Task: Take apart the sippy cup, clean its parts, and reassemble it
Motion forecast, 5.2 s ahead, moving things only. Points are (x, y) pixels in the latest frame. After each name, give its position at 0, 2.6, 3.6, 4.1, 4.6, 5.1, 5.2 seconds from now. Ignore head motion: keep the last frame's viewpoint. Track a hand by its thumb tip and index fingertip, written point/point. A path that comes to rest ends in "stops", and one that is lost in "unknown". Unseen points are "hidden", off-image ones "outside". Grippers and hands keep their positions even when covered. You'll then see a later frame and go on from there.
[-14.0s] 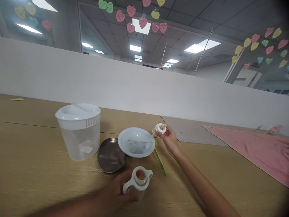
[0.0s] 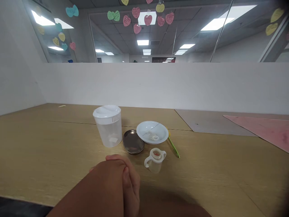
clear sippy cup body with white handles: (155, 161) (155, 161) (155, 164) (155, 163) (150, 156) stops

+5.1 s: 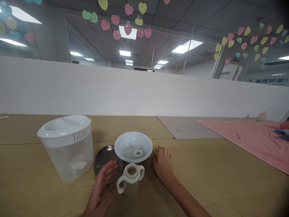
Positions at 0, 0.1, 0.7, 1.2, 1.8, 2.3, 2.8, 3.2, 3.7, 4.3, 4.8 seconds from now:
yellow sponge brush with green handle: (155, 150) (155, 150) (161, 143) (156, 144) stops
left hand: (114, 184)/(112, 164) (110, 174)/(108, 159) (135, 148)/(138, 145) (138, 153)/(139, 151) (138, 151)/(135, 153) (138, 154)/(136, 153) (138, 153)/(140, 156) (140, 155)/(137, 154) (139, 154)/(133, 156) (130, 153)/(132, 153) (129, 152)/(135, 150)
right hand: (158, 160)/(155, 151) (157, 161)/(155, 157) (159, 153)/(156, 150) (154, 154)/(152, 150) (153, 154)/(150, 151) stops

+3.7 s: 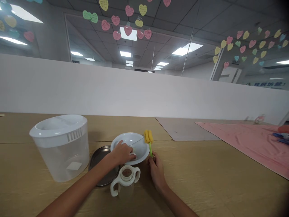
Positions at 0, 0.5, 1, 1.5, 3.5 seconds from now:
clear nipple with weighted straw: hidden hidden (129, 152) (128, 149) (103, 157)
yellow sponge brush with green handle: (150, 145) (149, 145) (149, 145) (150, 145) (143, 146)
left hand: (136, 155)/(130, 157) (127, 154)/(129, 154) (126, 153)/(132, 151) (128, 150)/(133, 146) (100, 151)/(106, 151)
right hand: (149, 155)/(147, 152) (149, 156)/(147, 153) (149, 156)/(147, 153) (149, 156)/(147, 152) (145, 161)/(143, 154)

